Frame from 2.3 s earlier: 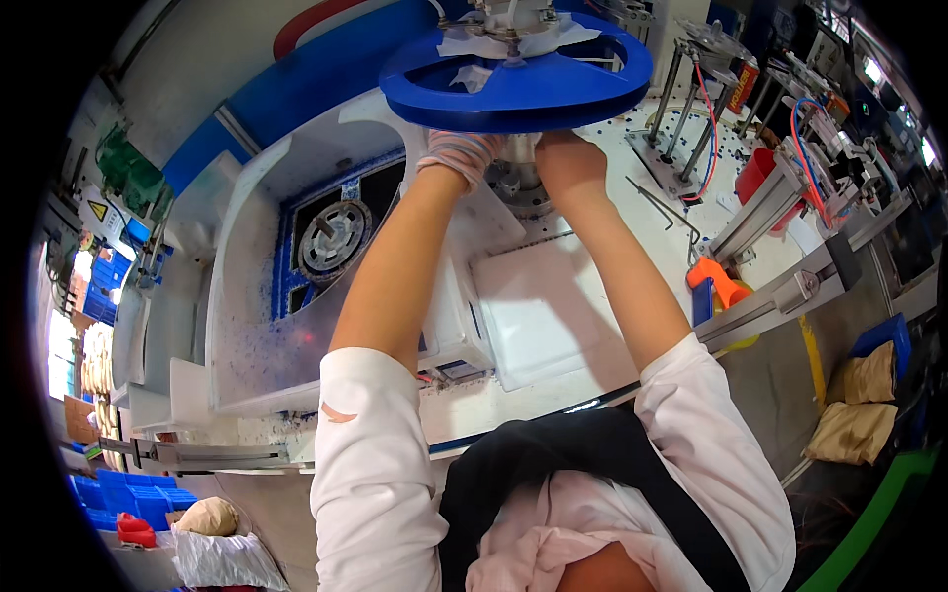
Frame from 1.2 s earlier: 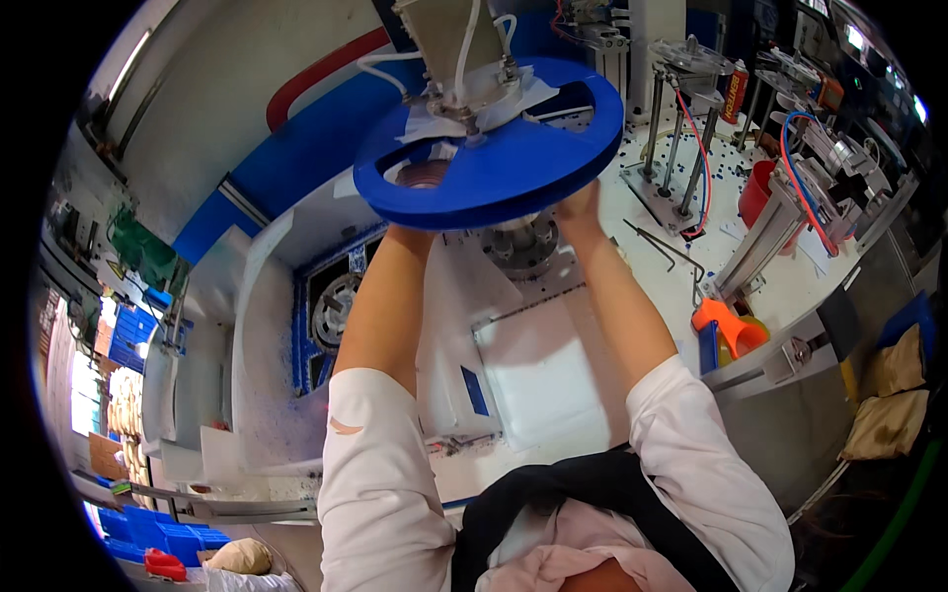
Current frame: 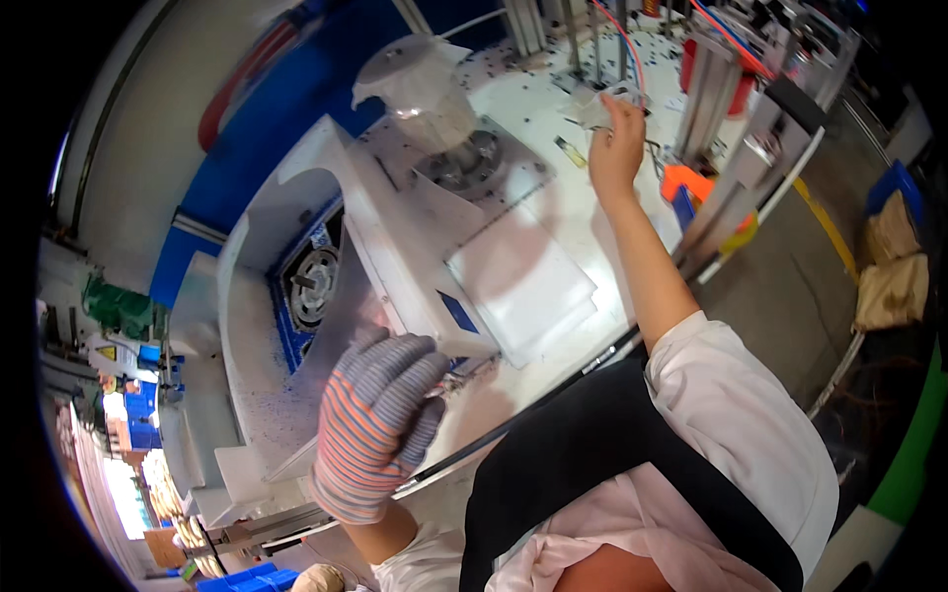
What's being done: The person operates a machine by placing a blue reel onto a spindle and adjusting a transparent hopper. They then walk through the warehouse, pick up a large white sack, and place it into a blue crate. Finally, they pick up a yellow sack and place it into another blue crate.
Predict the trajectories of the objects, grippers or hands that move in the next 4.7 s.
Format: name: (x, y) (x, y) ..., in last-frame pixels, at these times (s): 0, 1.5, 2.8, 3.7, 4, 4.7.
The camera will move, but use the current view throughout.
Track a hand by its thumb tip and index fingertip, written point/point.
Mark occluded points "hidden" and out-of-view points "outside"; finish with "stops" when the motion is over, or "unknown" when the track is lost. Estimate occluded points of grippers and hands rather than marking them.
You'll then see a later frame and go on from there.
orange and blue tape dispenser: (693, 197) (767, 386) (751, 336) (694, 200) stops
crumpled clear plastic film: (604, 108) hidden hidden (618, 174) stops
strip of clear tape: hidden hidden hidden (429, 235) (353, 165) (359, 139)
left hand: (431, 408)/(440, 364) (682, 399)/(709, 383) (836, 454)/(862, 432) (340, 192)/(365, 196) (298, 109)/(317, 117) (347, 82)/(355, 83)
right hand: (595, 130)/(594, 102) (797, 414)/(761, 381) (750, 369)/(761, 337) (643, 335)/(517, 216) (430, 248)/(407, 203) (354, 144)/(348, 137)

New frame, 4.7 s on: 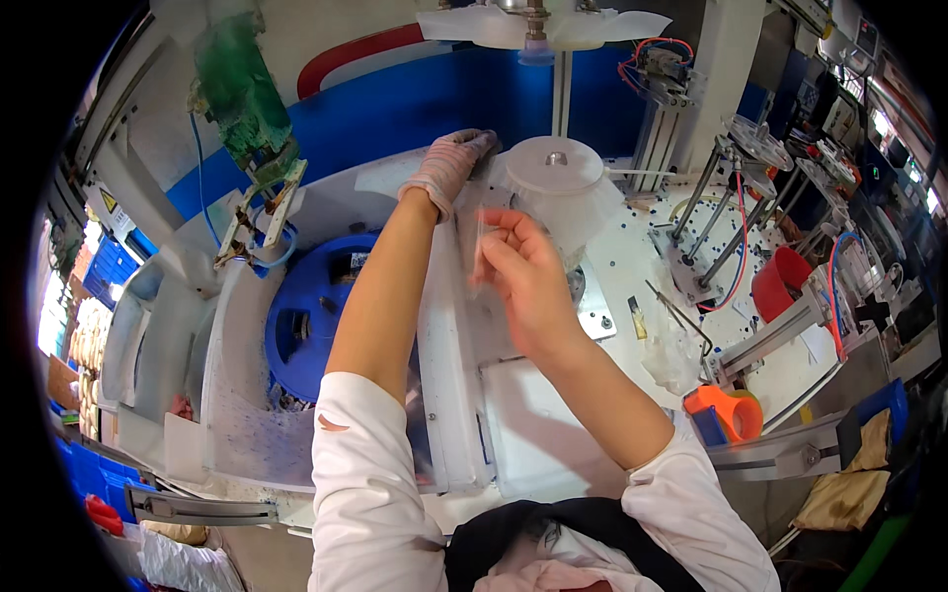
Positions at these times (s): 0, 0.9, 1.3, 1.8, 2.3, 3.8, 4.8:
strip of clear tape: (478, 215) (514, 210) (516, 209) (547, 209) (581, 202) (543, 218) (558, 199)
left hand: (491, 137)/(496, 141) (508, 149)/(511, 148) (499, 176)/(504, 157) (482, 179)/(494, 164) (501, 183)/(512, 166) (496, 166)/(502, 158) (498, 159)/(507, 175)
right hand: (488, 241)/(480, 219) (525, 260)/(523, 229) (555, 260)/(546, 232) (585, 244)/(587, 218) (612, 212)/(628, 194) (593, 201)/(611, 193) (698, 528)/(740, 516)

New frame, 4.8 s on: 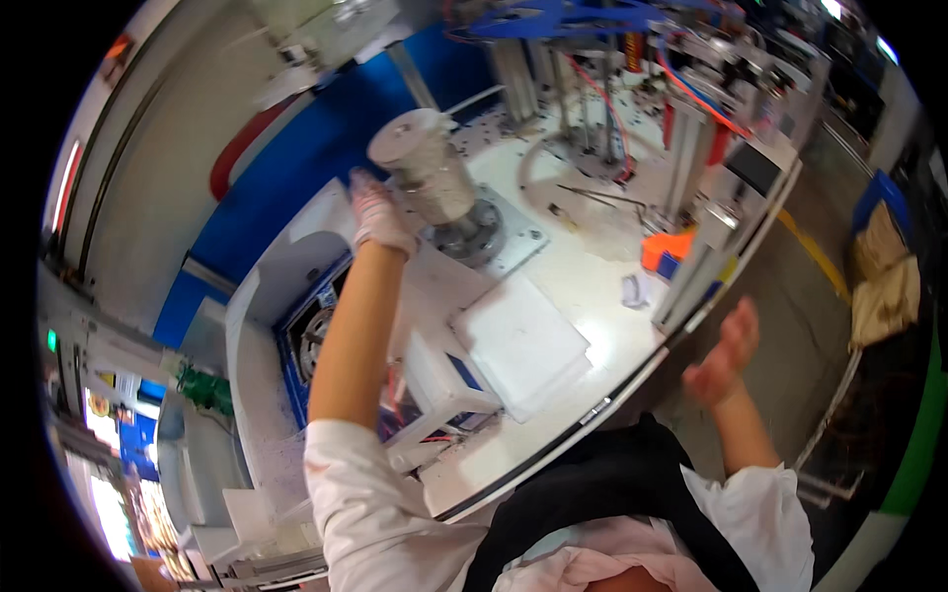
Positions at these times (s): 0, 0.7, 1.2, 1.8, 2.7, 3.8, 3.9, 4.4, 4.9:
orange and blue tape dispenser: (671, 255) (696, 249) (763, 390) (735, 412) (711, 247) (667, 250) stops
strip of clear tape: hidden hidden hidden hidden hidden (331, 160) (365, 112) (430, 98) (418, 123)
left hand: (360, 164)/(380, 172) (600, 263)/(589, 246) (749, 362)/(728, 367) (560, 384)/(568, 378) (737, 352)/(746, 349) (312, 121)/(316, 131) (332, 90)/(333, 103) (372, 93)/(375, 110) (355, 135)/(358, 144)
right hand: (688, 360)/(718, 324) (705, 288)/(712, 253) (763, 425)/(752, 394) (751, 437)/(735, 400) (702, 285)/(715, 253) (537, 203)/(522, 174) (549, 134)/(533, 119) (506, 98)/(497, 88) (489, 108)/(475, 101)

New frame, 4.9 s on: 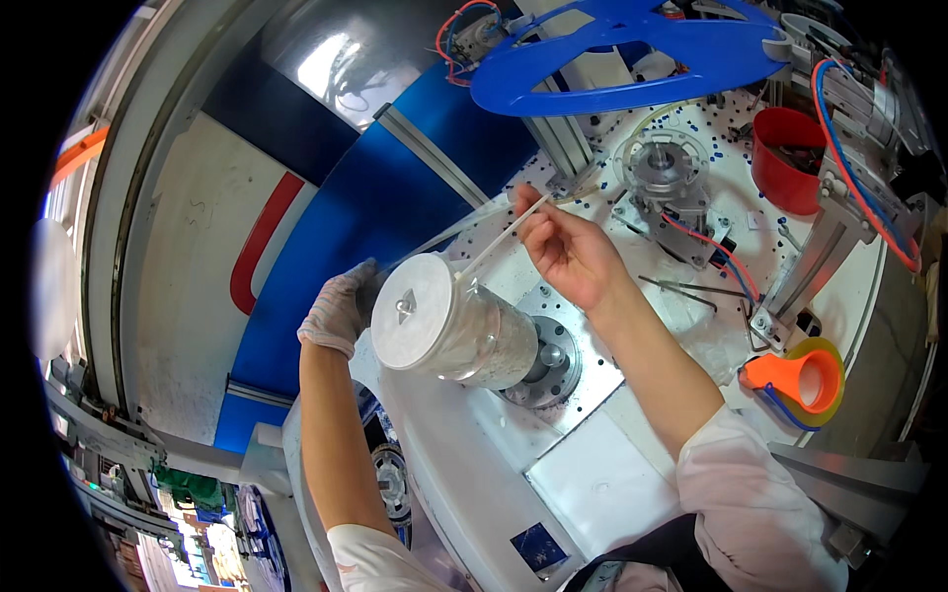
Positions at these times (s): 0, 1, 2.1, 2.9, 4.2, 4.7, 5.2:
crumpled clear plastic film: (718, 348) (718, 348) (718, 348) (718, 348) (688, 427) outside outside
strip of clear tape: (449, 232) (490, 292) (463, 365) hidden hidden hidden hidden
long white zip tie: (504, 237) (504, 237) (504, 237) (211, 473) (676, 487) stops
left hand: (370, 258)/(380, 262) (365, 285)/(380, 287) (449, 379)/(434, 398) (408, 329)/(415, 296) outside outside outside
right hand: (546, 201)/(523, 189) (544, 304)/(523, 285) (483, 361)/(487, 344) (369, 518)/(333, 539) (654, 383)/(661, 352) outside outside

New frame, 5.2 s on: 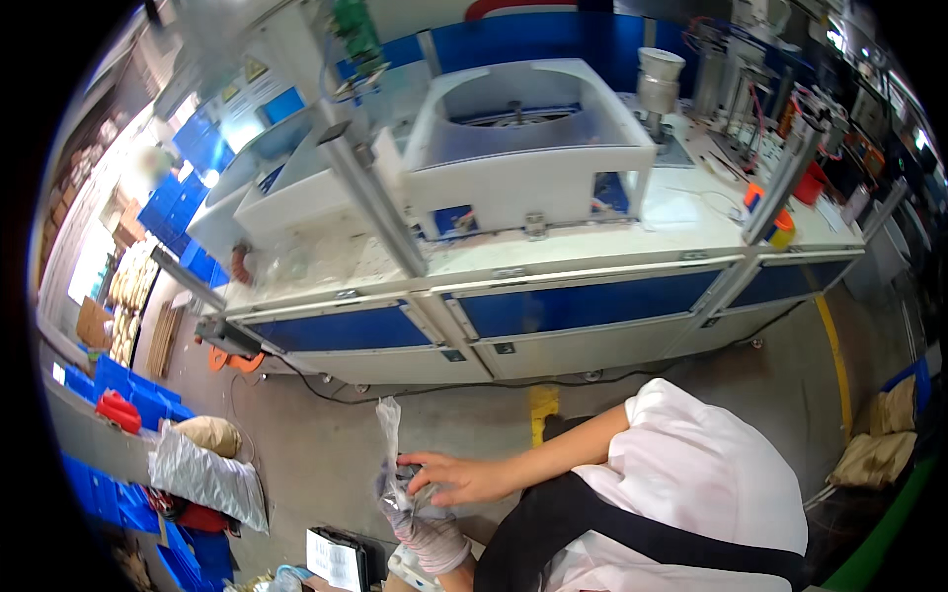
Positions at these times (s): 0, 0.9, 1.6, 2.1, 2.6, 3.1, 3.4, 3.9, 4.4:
crumpled clear plastic film: (393, 463) (238, 486) (183, 410) hidden hidden hidden hidden hidden hidden
left hand: (393, 505)/(390, 473) (240, 481)/(241, 475) (169, 495)/(177, 493) (167, 516)/(176, 517) (160, 457)/(162, 456) (176, 487)/(180, 492) (165, 486)/(167, 489) (162, 490)/(165, 492) (172, 489)/(175, 494)
right hand: (438, 507)/(416, 494) (245, 482)/(232, 483) (181, 401)/(192, 404) (160, 442)/(162, 439) (178, 414)/(182, 411) (182, 440)/(184, 442) (163, 434)/(164, 434) (163, 436)/(165, 439) (170, 435)/(171, 437)

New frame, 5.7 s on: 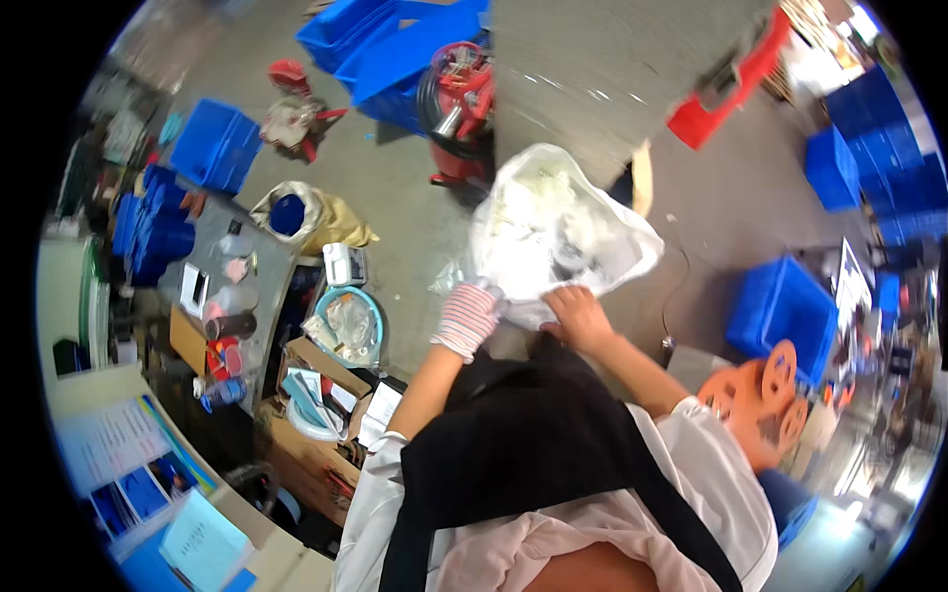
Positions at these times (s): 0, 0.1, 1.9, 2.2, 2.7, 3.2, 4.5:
large white woven sack: (558, 237) (553, 235) outside outside outside outside outside
left hand: (500, 308)/(490, 303) (499, 310)/(490, 304) (328, 57)/(321, 39) (324, 8)/outside outside outside (212, 82)/(214, 82)

